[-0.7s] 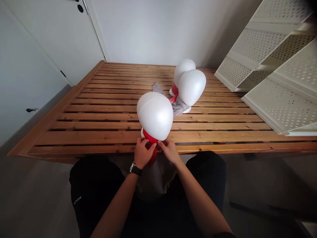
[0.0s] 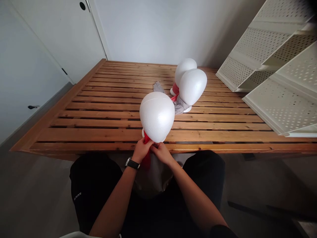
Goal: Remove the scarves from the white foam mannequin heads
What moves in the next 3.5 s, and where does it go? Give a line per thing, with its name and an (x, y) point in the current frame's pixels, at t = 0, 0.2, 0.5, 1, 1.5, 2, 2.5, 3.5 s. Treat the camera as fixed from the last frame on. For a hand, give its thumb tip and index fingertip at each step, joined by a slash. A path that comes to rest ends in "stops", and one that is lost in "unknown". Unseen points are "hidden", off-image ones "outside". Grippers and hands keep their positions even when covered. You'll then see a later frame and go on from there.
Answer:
white foam mannequin head: (157, 118) (157, 118) (154, 118) (157, 119) (156, 119) (155, 122) (156, 123) (153, 124)
bright red scarf: (147, 147) (147, 147) (149, 144) (142, 140) (147, 144) (148, 145) (143, 144) (153, 153)
left hand: (153, 140)/(153, 141) (151, 139)/(149, 144) (153, 139)/(150, 147) (137, 134)/(139, 136) (150, 137)/(150, 141) (151, 146)/(151, 148) (129, 148)/(136, 144) (142, 151)/(144, 151)
right hand: (148, 147)/(148, 148) (147, 149)/(150, 152) (152, 141)/(154, 148) (162, 139)/(165, 142) (154, 144)/(151, 148) (154, 142)/(154, 146) (164, 142)/(167, 145) (147, 152)/(150, 159)

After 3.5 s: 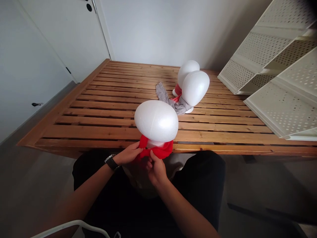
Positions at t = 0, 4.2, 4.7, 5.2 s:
white foam mannequin head: (157, 123) (107, 108) (110, 73) (116, 73)
bright red scarf: (156, 151) (166, 115) stops
left hand: (145, 149)/(147, 150) (126, 130)/(119, 117) (121, 89)/(113, 88) (123, 90)/(116, 85)
right hand: (150, 150)/(152, 157) (153, 145)/(152, 139) (152, 146)/(149, 137) (152, 147)/(149, 136)

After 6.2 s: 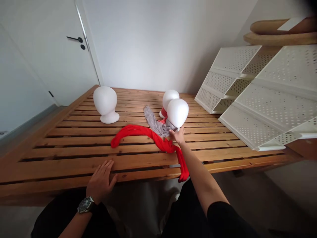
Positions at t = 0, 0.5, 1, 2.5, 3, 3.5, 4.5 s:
white foam mannequin head: (177, 114) (176, 113) (176, 112) (160, 143) (144, 148) (145, 149) (149, 149)
grey scarf: (158, 126) (158, 127) (159, 128) (139, 159) (140, 183) (145, 187) (147, 187)
left hand: (116, 174)/(115, 160) (115, 175)/(115, 162) (114, 175)/(114, 163) (136, 175)/(132, 166) (134, 176)/(136, 173) (144, 181)/(145, 180) (147, 173)/(146, 173)
right hand: (170, 128)/(180, 124) (167, 124)/(175, 121) (166, 123)/(173, 121) (140, 161)/(148, 152) (145, 173)/(151, 162) (141, 190)/(142, 184) (150, 176)/(147, 183)

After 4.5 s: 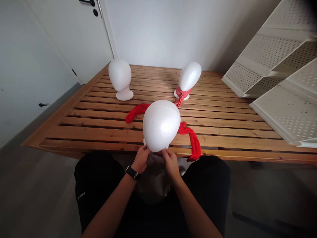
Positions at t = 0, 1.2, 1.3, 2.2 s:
white foam mannequin head: (161, 126) (147, 127) (135, 129) (148, 126)
grey scarf: (156, 159) (139, 159) (136, 161) (146, 152)
left hand: (157, 147)/(156, 147) (137, 143)/(136, 142) (135, 143)/(135, 140) (138, 150)/(140, 152)
right hand: (159, 150)/(157, 156) (171, 141)/(170, 146) (172, 142)/(171, 147) (163, 139)/(165, 145)

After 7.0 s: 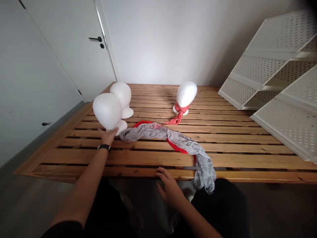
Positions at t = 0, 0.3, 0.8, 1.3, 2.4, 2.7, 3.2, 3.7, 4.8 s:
white foam mannequin head: (186, 95) (186, 95) (184, 94) (188, 94) (145, 151) (151, 150) (151, 151) (152, 150) (157, 149)
coral red scarf: (179, 113) (179, 113) (177, 112) (180, 112) (153, 180) (153, 184) (150, 181) (152, 180) (141, 170)
left hand: (119, 130)/(102, 130) (132, 159)/(127, 149) (135, 162)/(133, 151) (135, 164)/(134, 153) (149, 179)/(150, 177) (155, 181)/(154, 173) (157, 178)/(155, 180) (150, 172)/(150, 177) (135, 168)/(137, 169)
right hand: (159, 184)/(154, 175) (161, 167)/(160, 167) (179, 109)/(187, 110) (185, 107)/(187, 106) (155, 177)/(158, 174) (160, 174)/(161, 173) (154, 172)/(155, 174) (155, 170)/(158, 180) (170, 165)/(173, 171)

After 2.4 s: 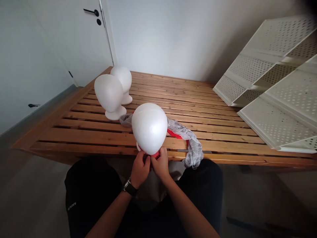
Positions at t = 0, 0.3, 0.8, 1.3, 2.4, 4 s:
white foam mannequin head: (149, 128) (154, 127) (154, 129) (155, 128) (159, 128) hidden
coral red scarf: (153, 155) (152, 158) (149, 156) (151, 157) (141, 149) (176, 123)
left hand: (149, 156)/(149, 154) (154, 157)/(153, 152) (156, 155)/(153, 157) (149, 150)/(149, 155) (136, 146)/(137, 148) unknown
right hand: (154, 155)/(156, 152) (158, 151)/(159, 151) (153, 150)/(153, 152) (154, 149)/(156, 157) (168, 145)/(169, 150) (155, 156)/(150, 147)

